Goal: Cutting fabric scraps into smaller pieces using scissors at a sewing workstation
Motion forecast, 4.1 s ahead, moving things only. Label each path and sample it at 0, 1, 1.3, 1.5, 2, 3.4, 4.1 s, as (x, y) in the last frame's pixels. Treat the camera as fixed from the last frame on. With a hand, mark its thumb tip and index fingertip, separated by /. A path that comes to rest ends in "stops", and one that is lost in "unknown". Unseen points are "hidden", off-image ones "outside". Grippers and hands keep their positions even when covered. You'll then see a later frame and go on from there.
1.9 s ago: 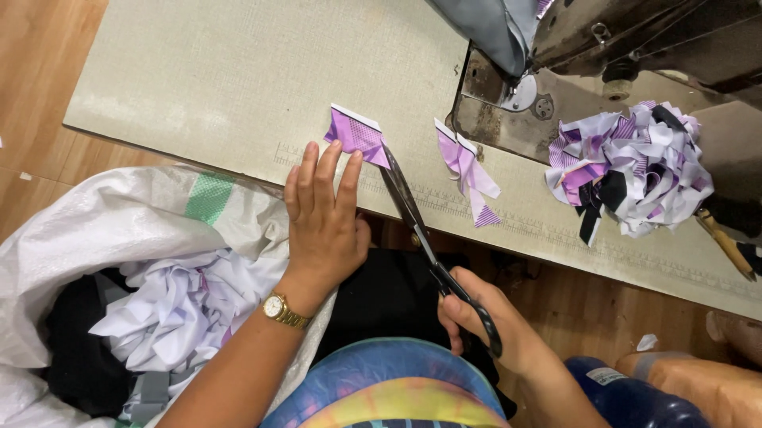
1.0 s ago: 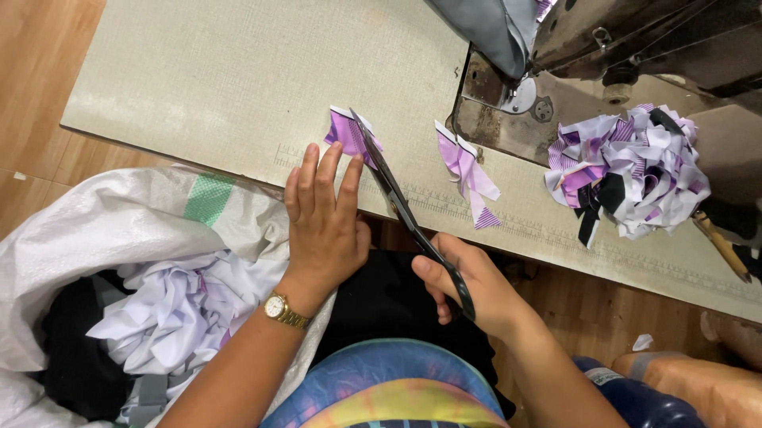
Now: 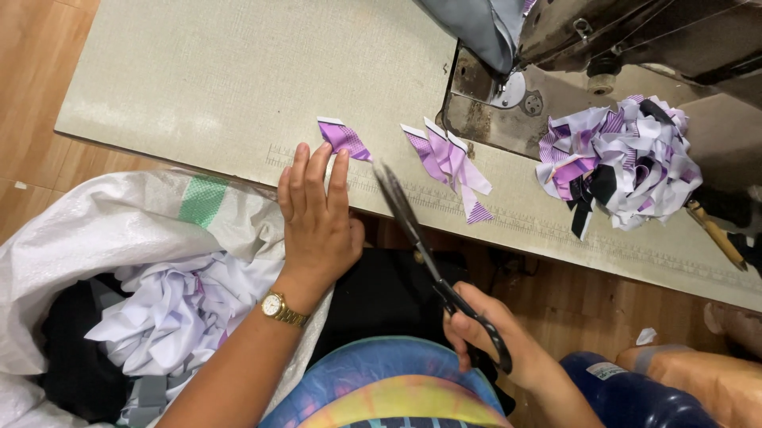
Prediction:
black tailor scissors: (423, 252) (392, 212) (396, 213) (400, 214) (390, 193) (414, 208) (414, 195)
left hand: (347, 218)/(343, 153) (349, 217)/(344, 157) (347, 216)/(344, 158) (348, 218)/(345, 157) (345, 224)/(345, 155) (345, 228)/(362, 160) (344, 224)/(355, 164)
right hand: (453, 316)/(454, 326) (409, 275)/(431, 280) (411, 271)/(439, 277) (414, 270)/(440, 276) (402, 244)/(425, 255) (423, 254)/(439, 276) (423, 243)/(432, 264)

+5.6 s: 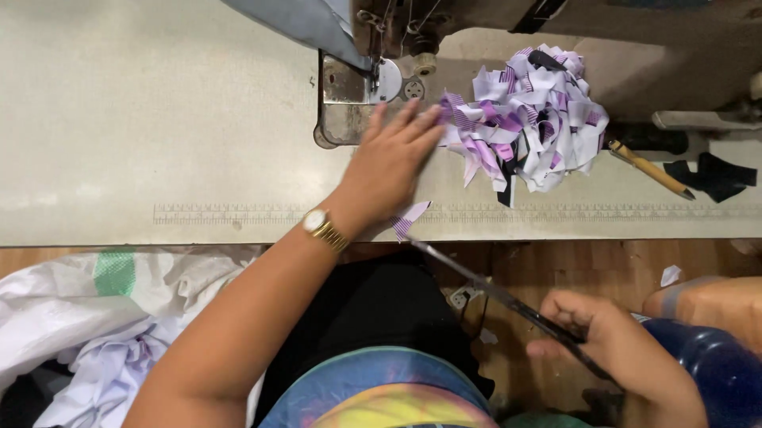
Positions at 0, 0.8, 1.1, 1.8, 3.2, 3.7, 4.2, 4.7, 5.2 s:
black tailor scissors: (494, 291) (492, 229) (488, 199) (405, 170) (373, 175) (373, 175) (373, 175) (373, 175) (390, 183)
purple striped fabric strip: (452, 109) (431, 120) stops
large white fabric piece with purple border: hidden hidden hidden (155, 365) (101, 374) (113, 341) (209, 183) (191, 164) (204, 149)
left hand: (416, 157)/(453, 126) (421, 229)/(425, 165) (205, 285)/(213, 262) (192, 384)/(181, 374) outside unknown
right hand: (526, 346)/(551, 336) (527, 290)/(541, 293) (513, 239)/(526, 252) (423, 229)/(453, 199) (341, 239)/(337, 233) (388, 266)/(388, 262) (406, 172)/(408, 166) (421, 234)/(424, 216) (443, 257)/(440, 219)

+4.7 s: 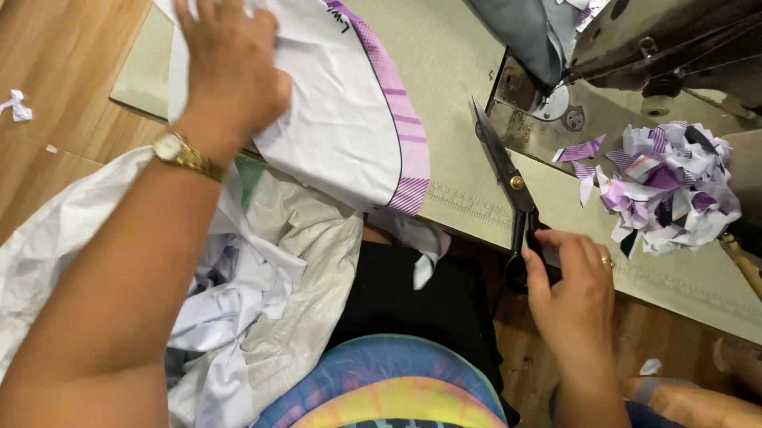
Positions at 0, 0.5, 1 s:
black tailor scissors: (516, 184) (519, 196) (533, 203)
large white fabric piece with purple border: (333, 107) (352, 97) (286, 49)
left hand: (281, 74)/(282, 26) (382, 53)/outside outside
right hand: (532, 254)/(540, 238) (536, 282)/(549, 246) (534, 285)/(546, 262)

